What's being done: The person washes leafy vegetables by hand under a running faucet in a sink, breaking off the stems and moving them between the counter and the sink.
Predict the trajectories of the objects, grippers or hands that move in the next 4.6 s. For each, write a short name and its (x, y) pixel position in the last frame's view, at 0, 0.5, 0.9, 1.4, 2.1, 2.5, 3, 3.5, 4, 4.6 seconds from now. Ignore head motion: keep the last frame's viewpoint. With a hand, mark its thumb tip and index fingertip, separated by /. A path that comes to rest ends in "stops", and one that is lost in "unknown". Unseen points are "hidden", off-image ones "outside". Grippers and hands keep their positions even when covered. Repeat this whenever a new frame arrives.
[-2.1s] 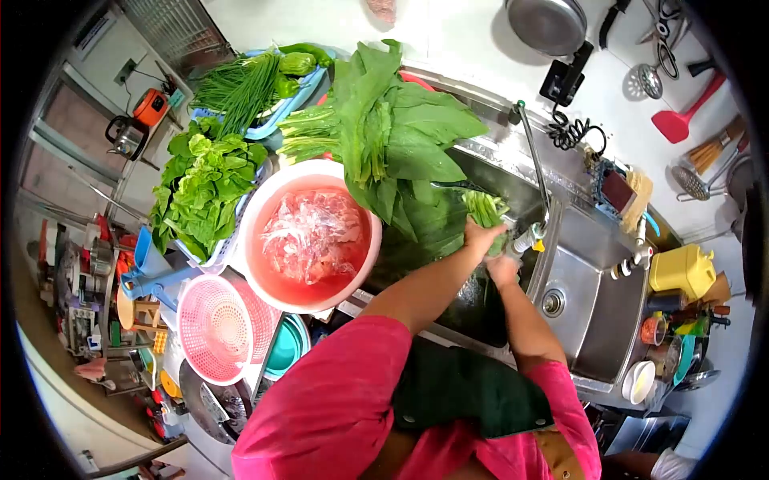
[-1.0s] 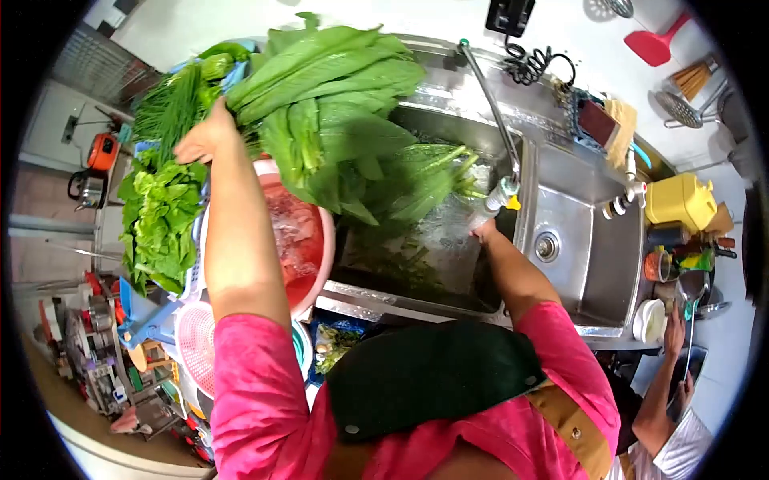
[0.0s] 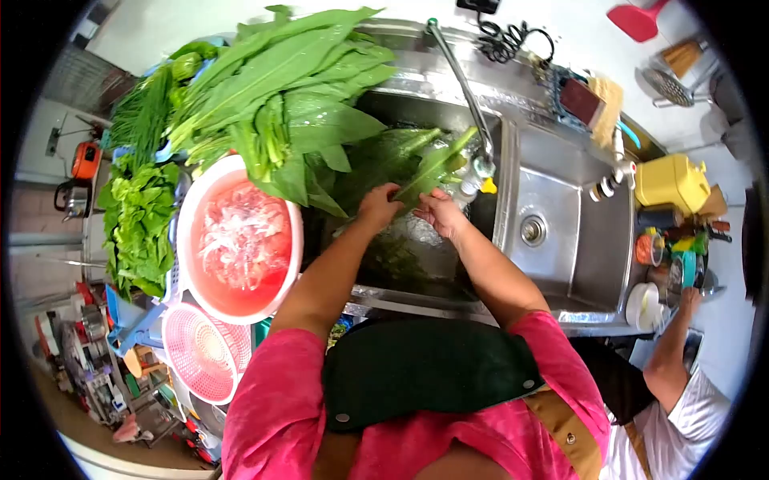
small bunch of long green leaves: (430, 172) (414, 203) (375, 228) (394, 224) (402, 199) (334, 167) (405, 239) (415, 220) (288, 174) (428, 249)
long green leaf with stem: hidden hidden hidden hidden (407, 209) (383, 229) (431, 223) (435, 240) hidden hidden
long green leaf with stem: hidden hidden hidden hidden hidden hidden hidden (372, 190) (378, 220) (435, 236)
left hand: (403, 207)/(399, 190) (377, 212)/(389, 200) (435, 226)/(440, 215) (442, 213)/(443, 206) (396, 166)/(396, 165) (339, 152)/(330, 138) (424, 224)/(425, 213) (429, 207)/(425, 200) (199, 137)/(195, 125) (459, 238)/(452, 235)
right hand: (425, 194)/(422, 190) (469, 188)/(468, 190) (455, 210)/(460, 219) (460, 206)/(467, 210) (435, 205)/(432, 207) (442, 218)/(443, 220) (445, 208)/(449, 212) (439, 197)/(439, 203) (431, 251)/(434, 244) (473, 223)/(468, 216)

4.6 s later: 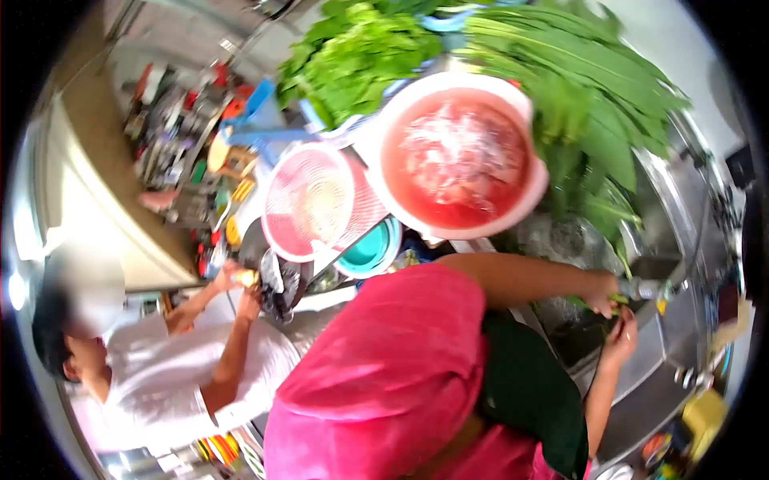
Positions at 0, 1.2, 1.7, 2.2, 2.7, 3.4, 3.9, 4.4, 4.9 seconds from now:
small bunch of long green leaves: (583, 302) (659, 175) (617, 267) (569, 278) (602, 291) (622, 229) (587, 230) (574, 267) (590, 277)
short dark green leaf: (619, 245) (619, 245) (622, 240) (617, 265) (635, 304) hidden hidden hidden hidden
long green leaf with stem: (614, 215) (614, 215) (614, 215) (614, 215) (614, 215) (614, 215) (604, 223) (601, 293) (604, 279)
left hand: (607, 317)/(603, 310) (687, 96)/(653, 66) (628, 279)/(633, 271) (606, 313)/(610, 305) (618, 295)/(618, 288) (590, 211)/(594, 198) (601, 241)/(605, 224) (595, 298)/(605, 291) (605, 286)/(610, 277)
right hand: (624, 317)/(627, 309) (557, 313)/(559, 311) (633, 275)/(633, 269) (611, 320)/(607, 324) (636, 295)/(629, 295) (585, 233)/(604, 238) (603, 231)/(602, 220) (620, 304)/(614, 310) (606, 278)/(606, 278)

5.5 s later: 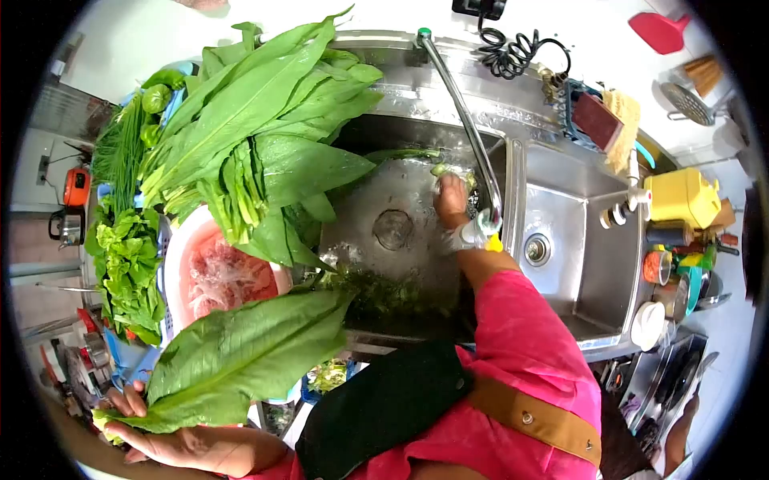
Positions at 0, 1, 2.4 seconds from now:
small bunch of long green leaves: (246, 354) (361, 294) (349, 342)
narrow green leaf: (402, 155) (407, 206) (433, 238)
left hand: (112, 432)/(114, 405) (430, 275)/(427, 261) (333, 307)/(331, 295)
right hand: (444, 186)/(447, 186) (462, 256)/(468, 245) (506, 282)/(509, 283)

